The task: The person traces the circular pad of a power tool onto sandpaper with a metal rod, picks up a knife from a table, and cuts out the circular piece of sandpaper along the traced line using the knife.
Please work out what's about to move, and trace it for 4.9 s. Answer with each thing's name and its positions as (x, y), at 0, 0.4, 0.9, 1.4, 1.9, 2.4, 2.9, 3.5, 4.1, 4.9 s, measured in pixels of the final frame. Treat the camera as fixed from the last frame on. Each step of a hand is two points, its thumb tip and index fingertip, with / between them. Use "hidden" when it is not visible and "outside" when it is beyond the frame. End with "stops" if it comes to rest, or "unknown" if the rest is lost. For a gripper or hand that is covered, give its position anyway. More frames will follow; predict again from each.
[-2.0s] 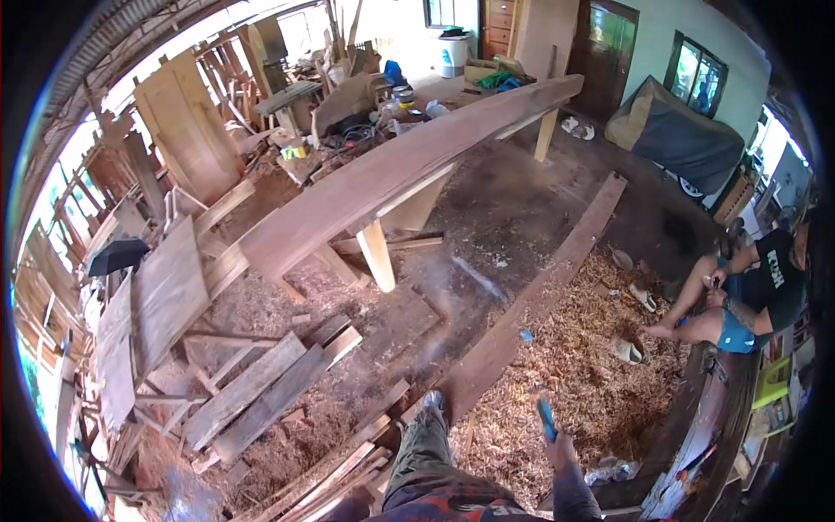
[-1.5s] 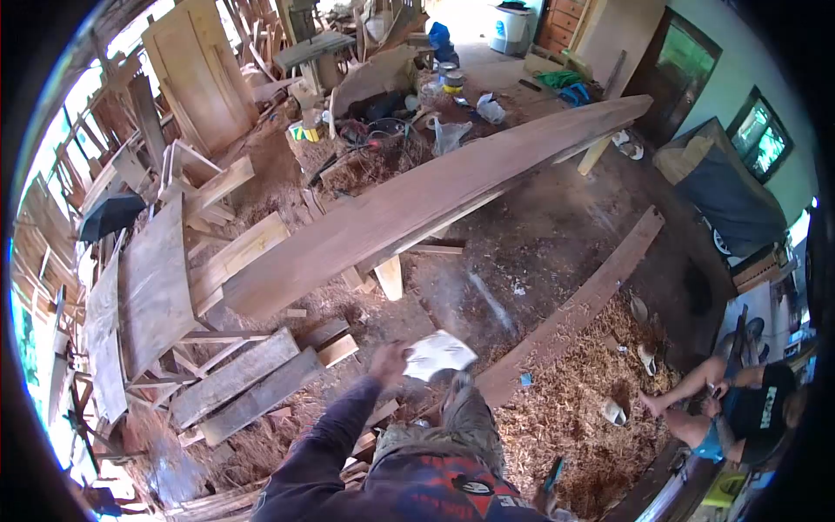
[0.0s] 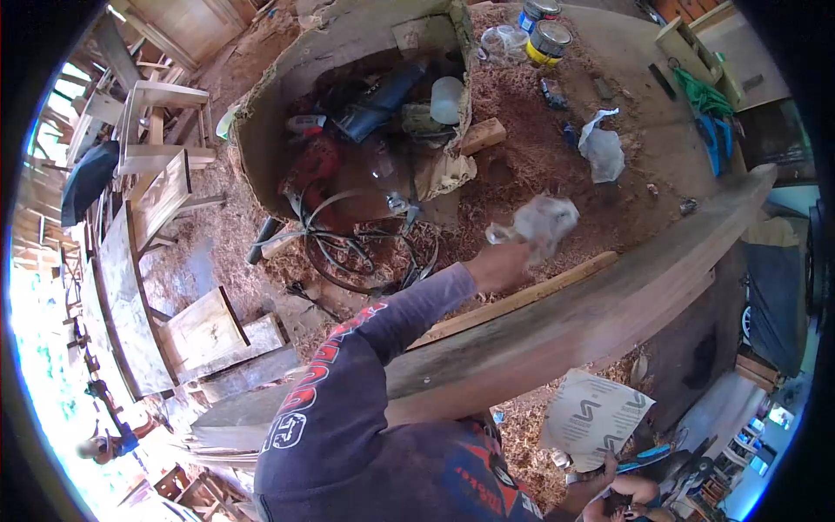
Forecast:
printed sandpaper sheet: (594, 418) (596, 428) (599, 432) (603, 413) (608, 405) (605, 380) (577, 455) outside outside outside
chisel with blue and black handle: (639, 461) (631, 471) (624, 480) (640, 461) (649, 456) (664, 423) (639, 468) outside outside outside
small dark-handled knife: hidden (438, 132) (398, 68) (379, 56) hidden hidden hidden hidden hidden hidden
clear crumpled plastic bag: (540, 224) (523, 228) (523, 228) (523, 228) (523, 228) (523, 228) (523, 228) (523, 228) hidden hidden
left hand: (520, 278)/(537, 238) (435, 141)/(438, 122) (400, 53)/(397, 56) (381, 44)/(379, 49) (453, 167)/(462, 135) (577, 377)/(598, 321) (551, 434)/(555, 424) outside/(548, 519) outside outside
right hand: (609, 451)/(615, 439) (659, 489)/(668, 475) (661, 492)/(670, 479) (659, 486)/(667, 471) (624, 447)/(622, 435) (627, 431)/(625, 410) (600, 482)/(611, 457) outside outside outside

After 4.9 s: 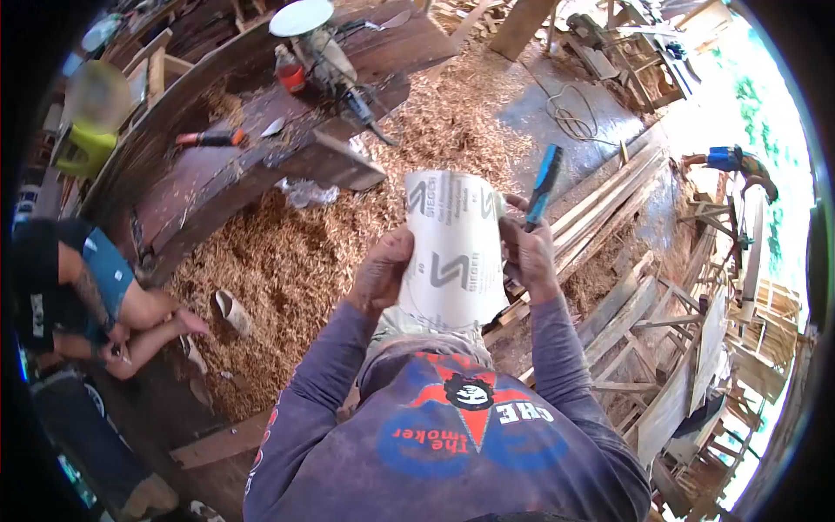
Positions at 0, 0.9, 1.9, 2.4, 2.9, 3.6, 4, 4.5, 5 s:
printed sandpaper sheet: (451, 251) (426, 51) (406, 52) (408, 54) (408, 56) stops
chisel with blue and black handle: (541, 191) outside outside (412, 0) outside stops
left hand: (407, 234)/(426, 230) (392, 50)/(388, 57) (388, 45)/(375, 51) (389, 43)/(368, 45) (390, 44)/(369, 46) (388, 44)/(368, 46) (389, 44)/(368, 46) (381, 45)/(373, 50) (381, 44)/(373, 48)
right hand: (503, 220)/(507, 200) (484, 15)/(491, 22) (402, 7)/(414, 16) (396, 11)/(409, 19) (389, 11)/(403, 17) (388, 16)/(403, 22) stops

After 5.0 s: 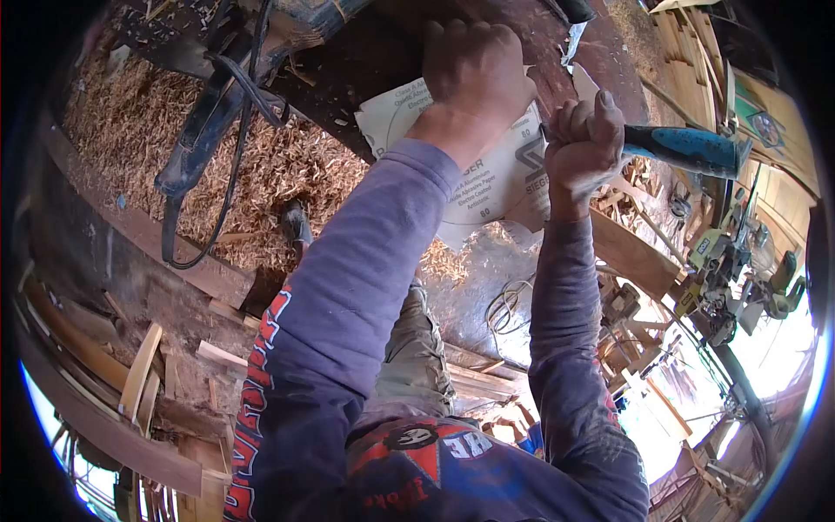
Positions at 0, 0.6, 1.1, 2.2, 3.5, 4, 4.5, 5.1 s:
printed sandpaper sheet: (479, 167) (483, 165) (479, 164) (478, 169) (487, 206) (487, 208) (492, 210) (494, 209)
chisel with blue and black handle: (663, 146) (659, 160) (660, 172) (647, 208) (644, 217) (641, 223) (636, 246) (628, 267)
left hand: (517, 74)/(501, 55) (515, 71)/(500, 55) (519, 70)/(501, 55) (520, 73)/(492, 55) (503, 115)/(487, 76) stops
right hand: (603, 94)/(597, 142) (606, 111)/(597, 155) (611, 122)/(596, 162) (615, 153)/(591, 185) (596, 164)/(586, 200) (597, 172)/(582, 206) (600, 190)/(580, 225) (600, 215)/(576, 243)

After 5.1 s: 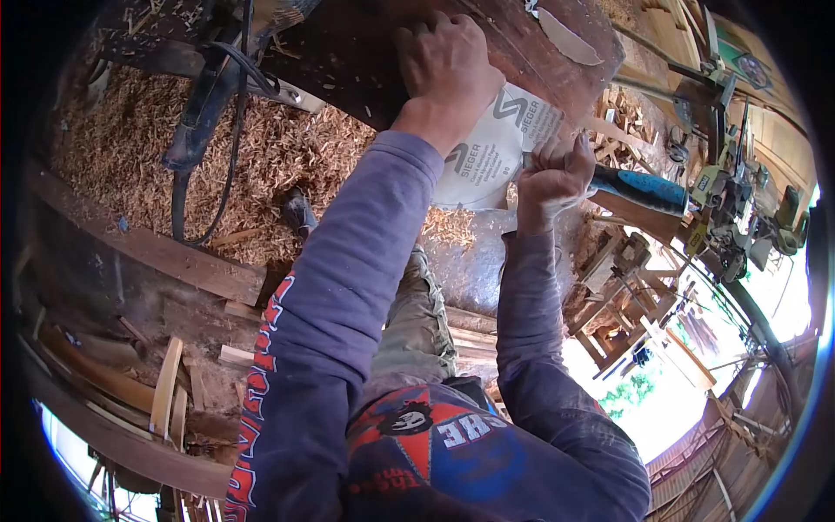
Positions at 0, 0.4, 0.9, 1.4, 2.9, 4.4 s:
printed sandpaper sheet: (484, 147) (484, 148) (480, 151) (471, 164) (248, 480) (246, 478)
chisel with blue and black handle: (624, 185) (622, 192) (620, 190) (611, 202) (402, 479) (557, 456)
left hand: (479, 61)/(457, 30) (481, 62)/(459, 33) (480, 81)/(453, 66) (465, 92)/(436, 88) (217, 488)/(204, 459) (225, 485)/(211, 465)
right hand: (587, 138)/(568, 169) (587, 148)/(565, 176) (586, 150)/(567, 181) (577, 158)/(559, 185) (341, 482)/(345, 464) (477, 467)/(472, 443)

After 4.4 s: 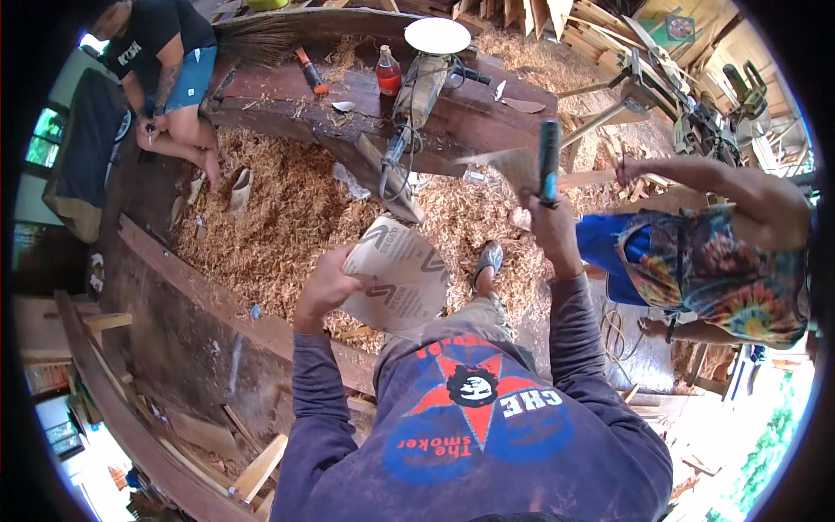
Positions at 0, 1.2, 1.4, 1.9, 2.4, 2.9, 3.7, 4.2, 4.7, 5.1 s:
printed sandpaper sheet: (395, 274) (487, 219) (509, 190) (500, 152) (500, 148) (498, 148) (497, 151) stops
chisel with blue and black handle: (548, 167) (568, 186) (577, 175) (594, 117) (558, 109) (555, 115) (548, 111) (546, 111) (551, 120) (554, 124)
left hand: (374, 282)/(377, 252) (476, 162)/(469, 161) (516, 138)/(494, 136) (512, 128)/(501, 117) (509, 120)/(498, 112) stops
right hand: (524, 195)/(522, 198) (546, 207)/(547, 216) (558, 187)/(552, 203) (570, 114)/(574, 126) (536, 104)/(538, 118) (531, 111)/(534, 121) (522, 111)/(527, 121) (521, 113)/(526, 121) (524, 122)/(530, 129) (528, 125)/(533, 134)

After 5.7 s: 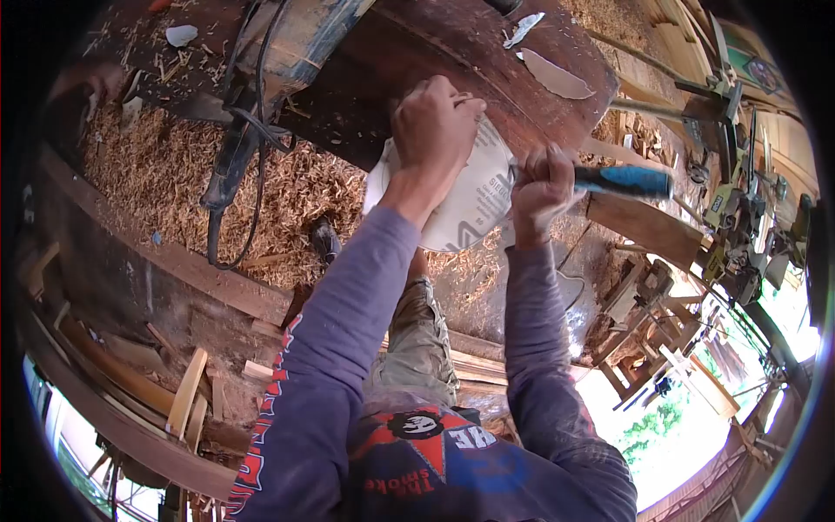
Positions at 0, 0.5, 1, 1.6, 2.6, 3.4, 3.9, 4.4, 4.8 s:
chisel with blue and black handle: (607, 179) (602, 146) (608, 163) (610, 173) (606, 199) (606, 218) (597, 239) (602, 222) (539, 130)
left hand: (489, 105)/(459, 102) (496, 123)/(464, 73) (493, 120)/(459, 58) (494, 122)/(456, 59) (493, 114)/(457, 59) (490, 115)/(456, 58) (494, 120)/(461, 60) (496, 131)/(464, 73) (456, 161)/(391, 116)
right hand: (556, 147)/(555, 170) (535, 122)/(545, 147) (546, 138)/(553, 164) (548, 144)/(554, 169) (555, 162)/(551, 194) (554, 179)/(552, 202) (557, 192)/(550, 214) (558, 202)/(552, 223) (517, 167)/(523, 161)

